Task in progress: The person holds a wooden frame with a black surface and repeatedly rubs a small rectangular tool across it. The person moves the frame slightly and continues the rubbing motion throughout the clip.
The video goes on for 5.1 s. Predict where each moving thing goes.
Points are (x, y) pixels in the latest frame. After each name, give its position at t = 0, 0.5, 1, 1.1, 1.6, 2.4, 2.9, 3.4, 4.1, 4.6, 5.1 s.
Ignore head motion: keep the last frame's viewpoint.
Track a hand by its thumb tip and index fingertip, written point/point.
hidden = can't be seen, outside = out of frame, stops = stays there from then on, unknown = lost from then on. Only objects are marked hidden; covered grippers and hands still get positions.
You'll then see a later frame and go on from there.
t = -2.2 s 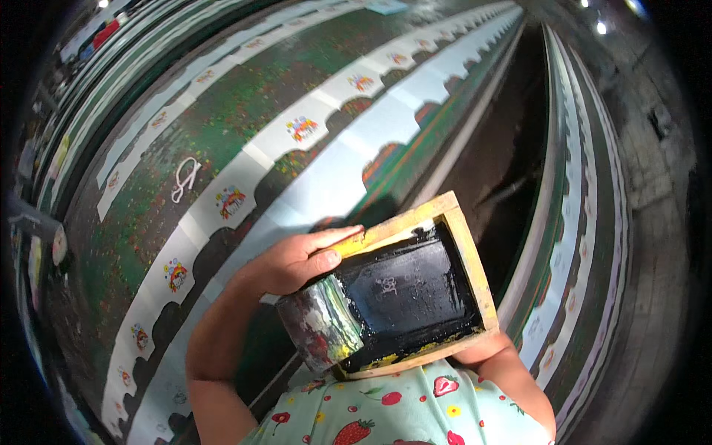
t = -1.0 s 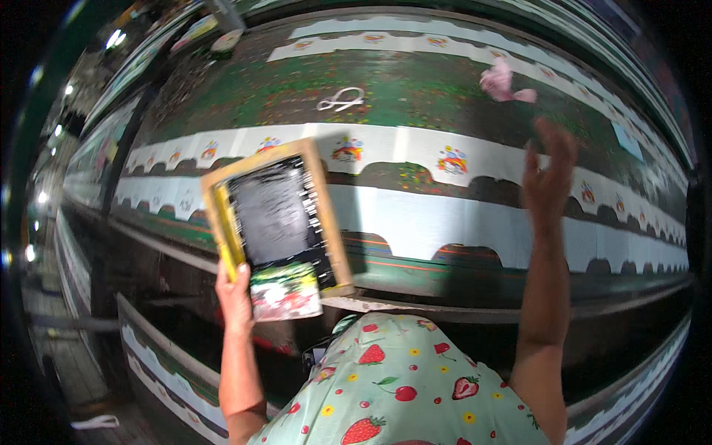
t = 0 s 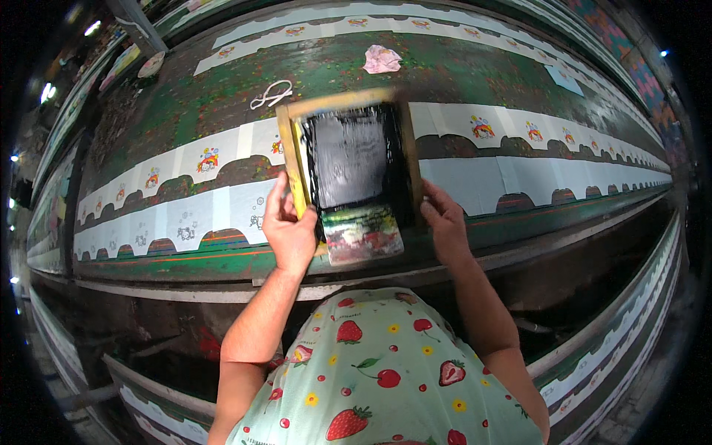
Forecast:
wooden screen-printing frame with black mesh: (350, 169) (369, 205) (372, 204) (371, 200) (377, 193) (375, 205) (374, 206) (375, 203) (461, 188) (470, 189) (471, 192)
paint-stained rectangular squeegee: (362, 235) (372, 254) (375, 249) (374, 250) (376, 243) (368, 162) (369, 205) (377, 253) (469, 238) (485, 235) (480, 200)
left hand: (309, 209)/(284, 174) (328, 231)/(316, 204) (334, 227)/(325, 201) (335, 229)/(324, 202) (340, 231)/(340, 212) (335, 227)/(329, 205) (331, 229)/(328, 208) (333, 238)/(333, 212) (425, 222)/(430, 205) (441, 220)/(443, 202) (438, 216)/(439, 198)
right hand: (419, 202)/(418, 180) (418, 233)/(422, 212) (422, 242)/(418, 220) (410, 262)/(402, 240) (401, 250)/(383, 237) (394, 165)/(375, 154) (397, 214)/(376, 200) (397, 277)/(384, 258) (499, 241)/(501, 222) (496, 258)/(494, 239) (496, 199)/(484, 195)

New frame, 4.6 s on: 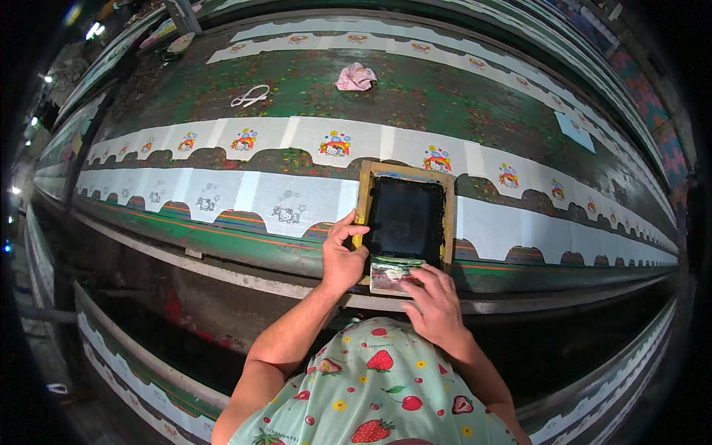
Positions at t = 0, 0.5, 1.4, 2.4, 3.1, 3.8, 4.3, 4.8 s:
wooden screen-printing frame with black mesh: (404, 225) (405, 228) (405, 229) (491, 237) (486, 240) (484, 240) (484, 239) (490, 237)
paint-stained rectangular squeegee: (397, 277) (405, 238) (399, 265) (490, 285) (492, 286) (494, 202) (489, 263) (492, 282)
left hand: (364, 249)/(366, 230) (362, 244)/(364, 226) (361, 244)/(362, 220) (453, 259)/(463, 244) (451, 262)/(456, 246) (447, 250)/(445, 230) (445, 252)/(445, 230) (445, 261)/(455, 239)
right hand: (406, 306)/(406, 285) (425, 242)/(412, 234) (422, 279)/(404, 262) (514, 295)/(518, 280) (498, 299)/(495, 283) (507, 213)/(496, 199) (501, 276)/(491, 260) (502, 297)/(508, 279)

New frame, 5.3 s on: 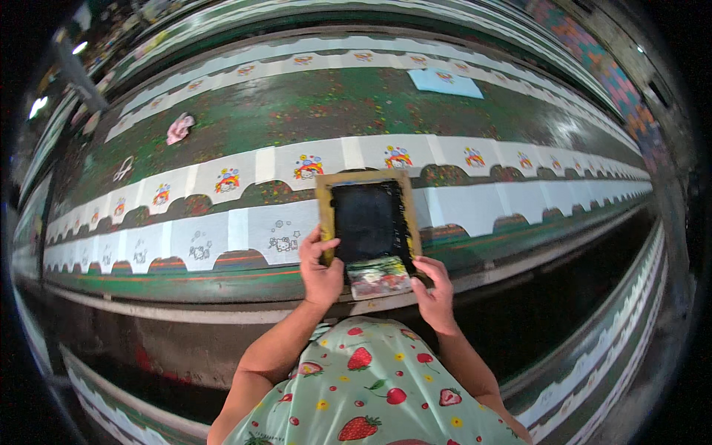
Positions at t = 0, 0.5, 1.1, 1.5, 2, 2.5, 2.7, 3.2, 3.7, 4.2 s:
wooden screen-printing frame with black mesh: (367, 227) (389, 224) (388, 229) (389, 228) (390, 225) (390, 225) (414, 220) (474, 215) (470, 218) (469, 219)
paint-stained rectangular squeegee: (379, 277) (400, 273) (394, 227) (387, 196) (397, 267) (398, 275) (423, 272) (484, 257) (483, 256) (474, 216)
left hand: (335, 260)/(336, 243) (355, 255)/(355, 238) (355, 253)/(354, 234) (357, 252)/(355, 233) (356, 254)/(355, 233) (352, 260)/(355, 239) (379, 257)/(385, 238) (446, 244)/(453, 227) (443, 245)/(446, 229) (441, 239)/(445, 230)
right hand: (412, 280)/(416, 263) (409, 294)/(408, 276) (414, 226)/(400, 216) (408, 200)/(391, 191) (416, 276)/(398, 266) (433, 272)/(435, 256) (452, 273)/(454, 258) (506, 260)/(507, 247) (495, 264)/(486, 253) (491, 216)/(480, 212)

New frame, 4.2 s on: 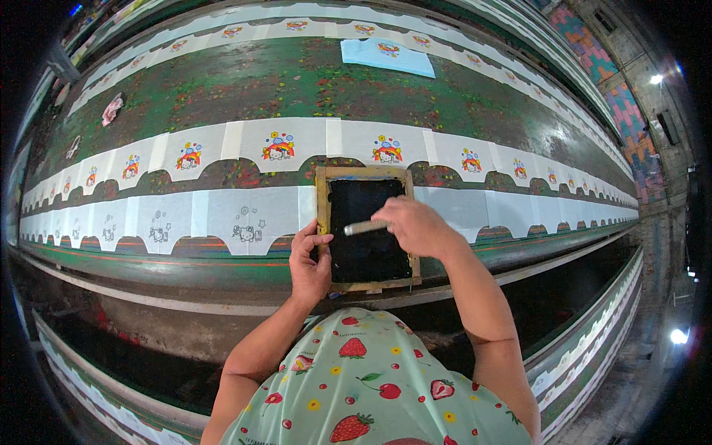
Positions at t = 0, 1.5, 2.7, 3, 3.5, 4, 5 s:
wooden screen-printing frame with black mesh: (366, 228) (400, 222) (458, 223) (458, 223) (460, 222) (460, 224) (513, 220)
paint-stained rectangular squeegee: (369, 226) (404, 276) (470, 239) (463, 190) (464, 230) (465, 268) (519, 258)
left hand: (326, 246)/(329, 237) (354, 254)/(365, 239) (424, 241)/(428, 229) (425, 241)/(429, 226) (426, 243)/(431, 228) (426, 248)/(430, 227) (489, 242)/(498, 230)
right hand: (393, 229)/(378, 221) (434, 284)/(438, 267) (484, 239)/(473, 234) (478, 197)/(467, 184) (480, 237)/(467, 228) (471, 286)/(468, 270) (527, 269)/(530, 258)

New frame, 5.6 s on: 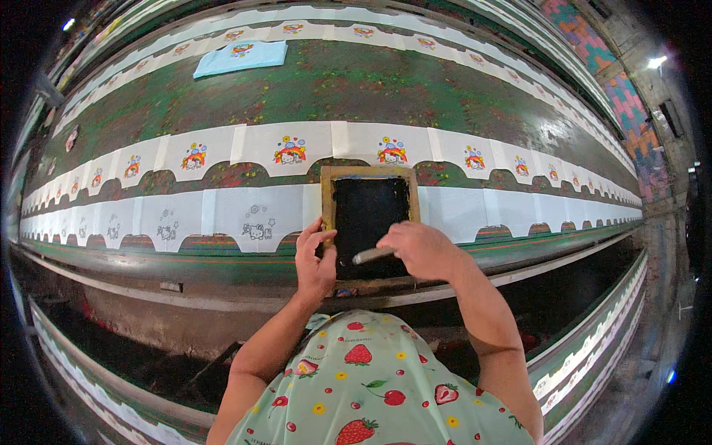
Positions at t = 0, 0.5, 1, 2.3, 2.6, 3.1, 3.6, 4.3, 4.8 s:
wooden screen-printing frame with black mesh: (370, 226) (372, 229) (370, 224) (456, 220) (455, 221) (455, 224) (453, 225) (456, 221) (504, 217)
paint-stained rectangular squeegee: (377, 254) (374, 200) (371, 271) (461, 267) (463, 265) (456, 202) (458, 237) (460, 269) (507, 260)
left hand: (332, 249)/(333, 233) (326, 250)/(330, 229) (329, 250)/(333, 232) (422, 250)/(428, 233) (421, 249)/(427, 233) (421, 250)/(428, 234) (420, 251)/(428, 235) (416, 251)/(426, 235) (475, 243)/(486, 231)
right hand: (400, 256)/(384, 248) (396, 209)/(377, 196) (387, 285)/(372, 270) (471, 289)/(474, 271) (477, 273)/(468, 262) (474, 208)/(464, 199) (474, 245)/(463, 235) (478, 278)/(483, 260) (524, 265)/(528, 253)

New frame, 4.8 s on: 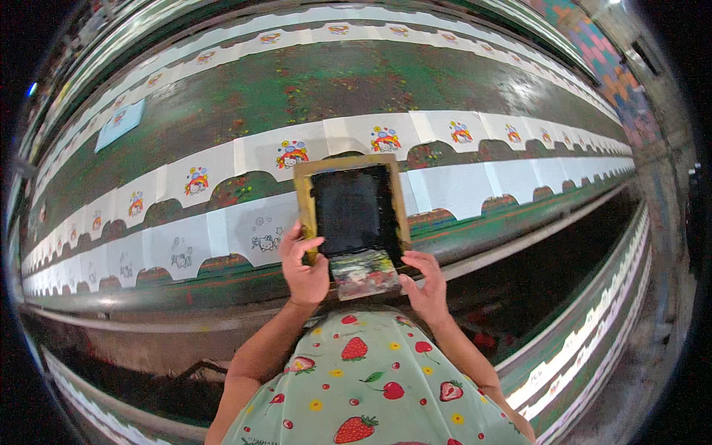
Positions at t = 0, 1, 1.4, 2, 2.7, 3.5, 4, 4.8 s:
wooden screen-printing frame with black mesh: (353, 217) (374, 218) (375, 219) (373, 219) (374, 214) (458, 198) (459, 198) (463, 203)
paint-stained rectangular squeegee: (365, 274) (386, 261) (369, 188) (375, 233) (385, 268) (475, 241) (476, 232) (470, 213)
left hand: (317, 257)/(319, 241) (340, 249)/(341, 235) (337, 249)/(333, 230) (333, 250)/(333, 230) (335, 254)/(339, 236) (430, 230)/(436, 216) stops
right hand: (402, 277)/(405, 259) (408, 266)/(393, 258) (389, 189)/(373, 183) (397, 242)/(377, 230) (414, 273)/(416, 251) (491, 251)/(493, 236) (491, 231)/(479, 225) (488, 218)/(473, 210)

